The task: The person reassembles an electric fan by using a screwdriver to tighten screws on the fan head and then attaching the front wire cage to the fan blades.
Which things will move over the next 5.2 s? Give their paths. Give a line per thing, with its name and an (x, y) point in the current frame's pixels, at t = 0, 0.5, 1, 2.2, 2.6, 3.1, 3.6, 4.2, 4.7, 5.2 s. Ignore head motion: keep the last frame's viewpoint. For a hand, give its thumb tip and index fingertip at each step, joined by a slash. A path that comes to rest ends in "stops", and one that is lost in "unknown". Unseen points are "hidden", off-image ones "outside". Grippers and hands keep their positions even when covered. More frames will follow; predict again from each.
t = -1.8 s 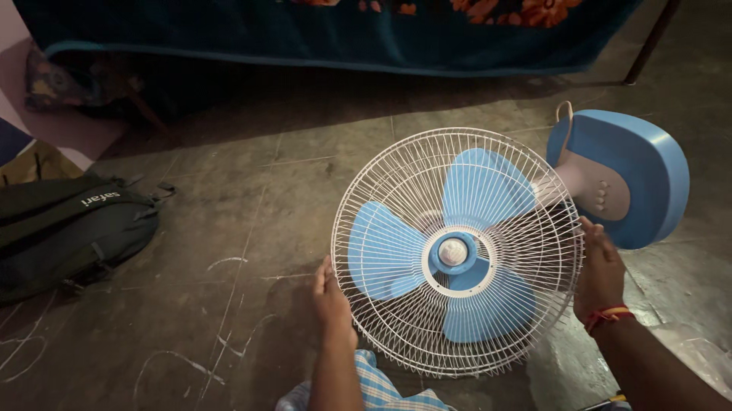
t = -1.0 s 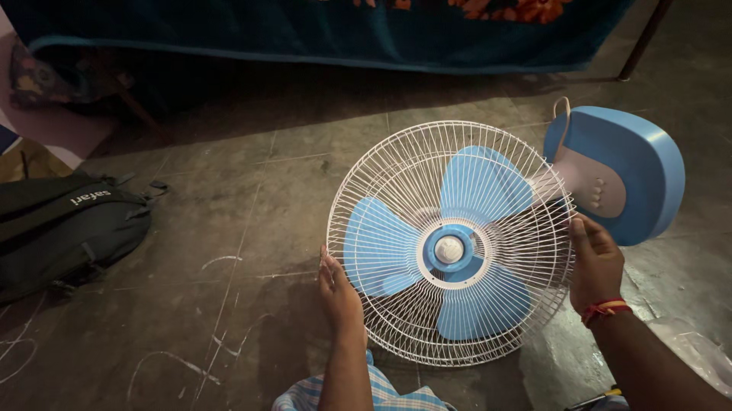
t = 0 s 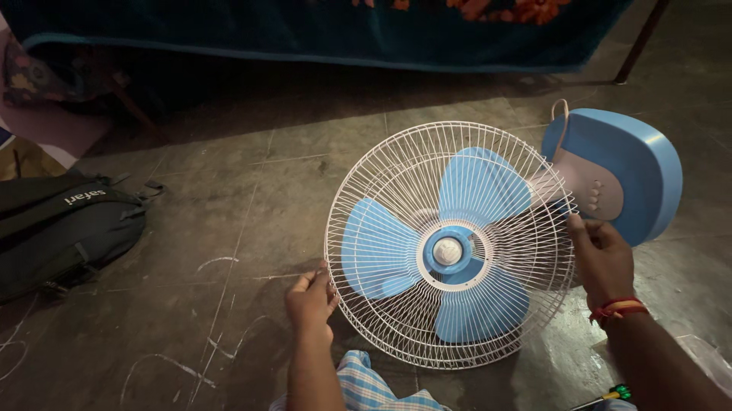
left hand: (326, 266)/(331, 271) (325, 266)/(329, 269) (325, 263)/(333, 263) (315, 265)/(322, 265) (317, 270)/(319, 267) (327, 268)/(327, 267) (325, 266)/(328, 261) (354, 251)/(328, 257) (359, 248)/(327, 238) (347, 249)/(321, 245)
right hand: (576, 218)/(572, 229) (585, 222)/(580, 228) (607, 218)/(583, 223) (588, 221)/(569, 216) (595, 226)/(583, 220) (588, 227)/(582, 225) (589, 223)/(575, 228) (571, 225)/(581, 220) (572, 225)/(580, 214) (565, 224)/(576, 215)

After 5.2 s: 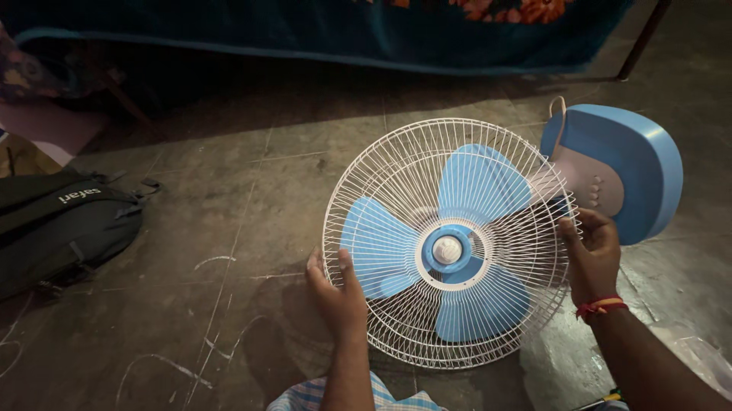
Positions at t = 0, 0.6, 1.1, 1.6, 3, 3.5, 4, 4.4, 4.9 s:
left hand: (346, 248)/(320, 244) (313, 257)/(319, 257) (326, 267)/(327, 266) (323, 265)/(325, 263) (324, 261)/(324, 258) (328, 275)/(327, 271) (298, 327)/(359, 267) (297, 326)/(357, 262) (303, 320)/(363, 257)
right hand: (567, 221)/(578, 212) (590, 215)/(573, 216) (584, 225)/(571, 224) (582, 220)/(572, 222) (583, 223)/(581, 215) (610, 247)/(606, 244) (667, 267)/(578, 238) (647, 278)/(553, 243) (630, 277)/(543, 242)

